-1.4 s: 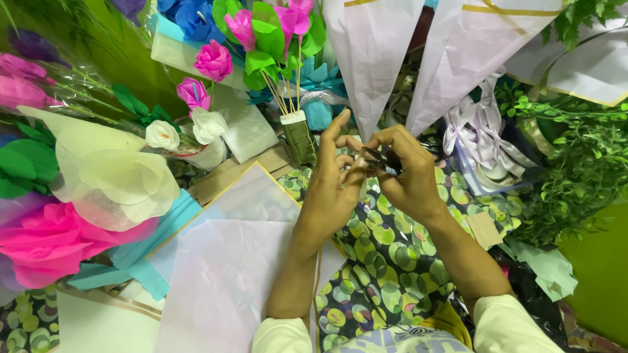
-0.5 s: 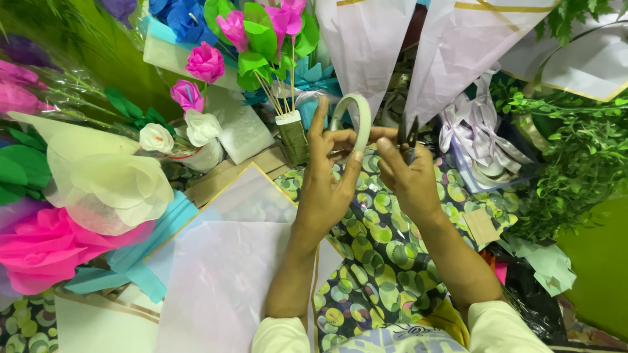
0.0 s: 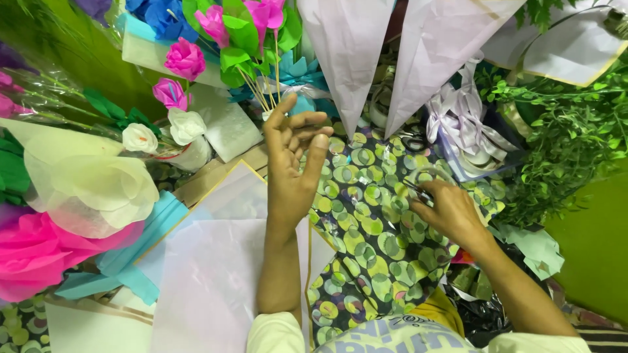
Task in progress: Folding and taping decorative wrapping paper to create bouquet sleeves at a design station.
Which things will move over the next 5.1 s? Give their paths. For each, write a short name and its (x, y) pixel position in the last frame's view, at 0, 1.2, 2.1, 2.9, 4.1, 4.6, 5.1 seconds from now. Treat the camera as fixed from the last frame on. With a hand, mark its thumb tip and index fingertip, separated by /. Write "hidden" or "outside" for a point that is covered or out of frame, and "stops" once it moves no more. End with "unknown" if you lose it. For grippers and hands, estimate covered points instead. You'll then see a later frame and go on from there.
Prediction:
roll of clear tape: (432, 186) (455, 204) stops
small black thread snips: (420, 193) (442, 196) stops
translucent gold-edged wrapping sheet: (226, 287) (268, 262) (366, 168) (410, 148) (353, 191) (354, 216) (354, 216)
lilac gold-edged paper cone: (444, 44) (444, 44) (444, 44) (444, 44) (435, 62) (446, 71) (312, 143)
left hand: (322, 138)/(291, 95) (244, 153)/(101, 113) (243, 109)/(175, 67) (297, 84)/(235, 30) (311, 190)/(294, 162) (245, 171)/(210, 155) (288, 193)/(271, 199)
right hand: (412, 204)/(418, 194) (319, 200)/(306, 186) (446, 127)/(445, 130) (446, 132)/(521, 95) (404, 97)/(435, 72) (434, 105)/(451, 96) (366, 163)/(364, 138)

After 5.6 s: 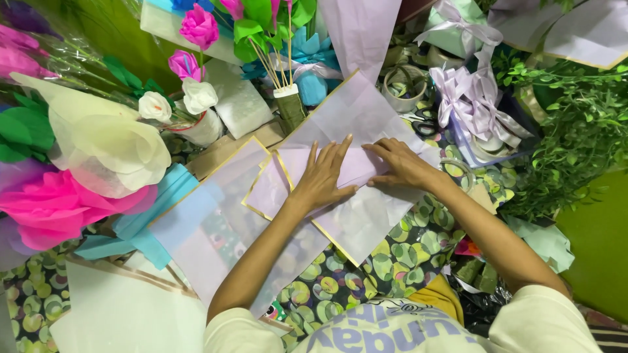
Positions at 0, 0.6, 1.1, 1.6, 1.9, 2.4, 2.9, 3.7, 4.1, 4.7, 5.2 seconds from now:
translucent gold-edged wrapping sheet: (355, 186) (355, 186) (355, 186) (366, 183) (376, 187) (348, 197) (347, 198) (343, 189) (338, 162) (333, 162) (324, 172)
lilac gold-edged paper cone: (319, 174) (331, 163) (338, 166) (349, 170) (349, 170) (324, 182) (318, 176) (318, 176) (283, 176) (271, 180) (271, 180)
left hand: (357, 188)/(351, 134) (368, 179)/(367, 131) (375, 179)/(381, 131) (333, 119)/(339, 90) (322, 127)/(337, 95) (373, 191)/(380, 145) (364, 191)/(387, 151) (367, 179)/(375, 148) (273, 137)/(275, 127) (356, 190)/(363, 162) (360, 196)/(370, 184)
right hand: (369, 184)/(365, 148) (391, 169)/(387, 140) (398, 167)/(399, 135) (431, 197)/(445, 155) (439, 203)/(451, 162) (411, 211)/(396, 188) (415, 213)/(405, 192) (404, 195)/(397, 189) (389, 176)/(391, 166) (379, 159)/(381, 119) (364, 172)/(353, 162)

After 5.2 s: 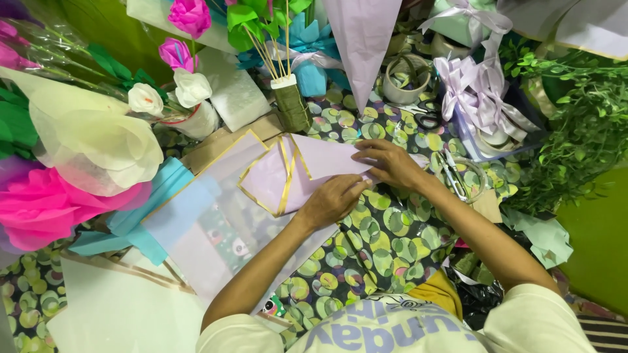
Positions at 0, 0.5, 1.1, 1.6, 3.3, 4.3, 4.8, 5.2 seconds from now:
translucent gold-edged wrapping sheet: (324, 169) (320, 173) (390, 63) (389, 72) (377, 63) (430, 66) (418, 96) (388, 100)
lilac gold-edged paper cone: (267, 176) (267, 176) outside (435, 8) hidden outside stops
left hand: (360, 193)/(371, 181) (346, 188)/(363, 168) (377, 150)/(321, 117) (348, 128)/(315, 98) (335, 124)/(306, 100) (356, 132)/(323, 97) (391, 126)/(387, 67) (374, 124)/(387, 92)
right hand: (365, 168)/(354, 158) (362, 170)/(356, 141) (390, 120)/(391, 102) (429, 43)/(439, 12) unknown

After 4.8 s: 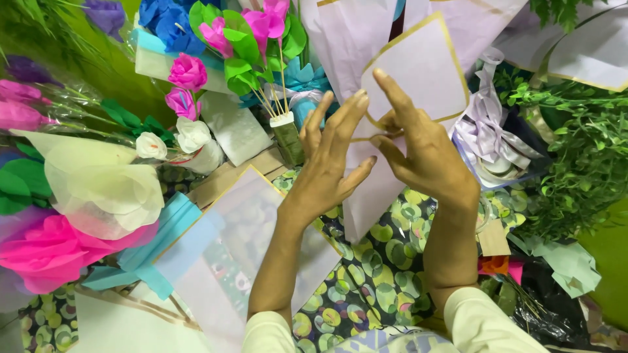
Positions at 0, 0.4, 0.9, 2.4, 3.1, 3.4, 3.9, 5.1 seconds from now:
translucent gold-edged wrapping sheet: (392, 132) (365, 136) (365, 146) (360, 145) (358, 143) (378, 118) (381, 103) (431, 157)
left hand: (374, 158)/(361, 107) (356, 157)/(366, 127) (362, 153)/(354, 152) (356, 157)/(360, 152) (358, 157)/(351, 152) (363, 165)/(308, 95) (350, 208)/(338, 166) (353, 214)/(358, 170)
right hand: (375, 139)/(385, 75) (364, 151)/(386, 84) (374, 144)/(385, 84) (370, 143)/(379, 132) (365, 159)/(371, 149) (380, 133)/(388, 128) (393, 113)/(403, 120) (423, 161)/(381, 147)

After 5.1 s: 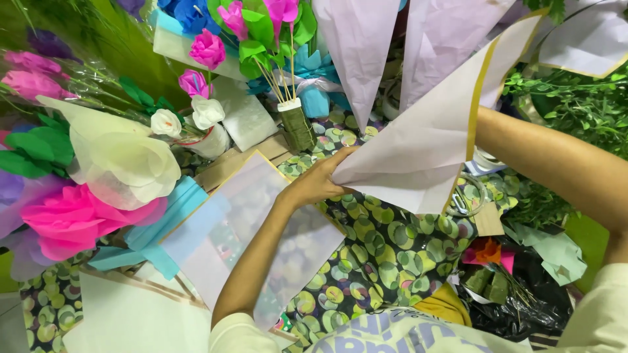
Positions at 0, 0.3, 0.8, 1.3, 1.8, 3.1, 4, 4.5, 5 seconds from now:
roll of clear tape: (465, 194) (465, 194) (465, 194) (465, 194) (465, 194) (459, 191) (399, 77) hidden hidden
small black thread snips: (457, 199) (457, 199) (457, 199) (457, 199) (457, 199) (456, 173) (435, 67) (403, 79) (400, 89)
translucent gold-edged wrapping sheet: (432, 137) (412, 106) (389, 82) (366, 75) (360, 85) (342, 81) (352, 81) (374, 55) (350, 72)
left hand: (357, 194)/(363, 152) (363, 189)/(369, 164) (351, 164)/(367, 137) (356, 155)/(365, 147) (342, 113)/(330, 99) (322, 112)/(319, 116) (324, 114)/(311, 94) (369, 121)/(359, 96) (356, 118)/(357, 111)
right hand: (425, 139)/(386, 128) (407, 120)/(386, 128) (392, 61)/(412, 59) (374, 123)/(409, 74) (361, 143)/(376, 127) (442, 182)/(456, 190) (411, 76)/(407, 76) (367, 114)/(375, 75) (372, 122)/(371, 97)

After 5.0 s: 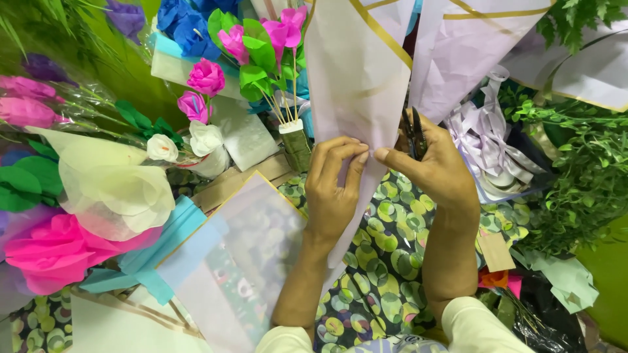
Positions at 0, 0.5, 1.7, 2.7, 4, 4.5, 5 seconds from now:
roll of clear tape: hidden hidden hidden hidden (376, 136) (384, 164) (380, 184)
small black thread snips: (414, 133) (431, 126) (440, 122) (419, 126) (412, 137) (411, 149) (406, 162)
translucent gold-edged wrapping sheet: (358, 103) (365, 106) (376, 101) (350, 93) (366, 136) (377, 126) (383, 137)
left hand: (364, 153)/(365, 146) (302, 142)/(300, 139) (337, 157)/(337, 154) (375, 184)/(351, 141) (369, 161)/(365, 134) (361, 158)/(365, 144) (364, 168)/(370, 156)
right hand: (380, 153)/(380, 128) (394, 143)/(395, 124) (411, 139)/(414, 113) (376, 139)/(384, 115) (370, 136)/(373, 132) (382, 154)/(380, 149) (383, 171)/(380, 167)

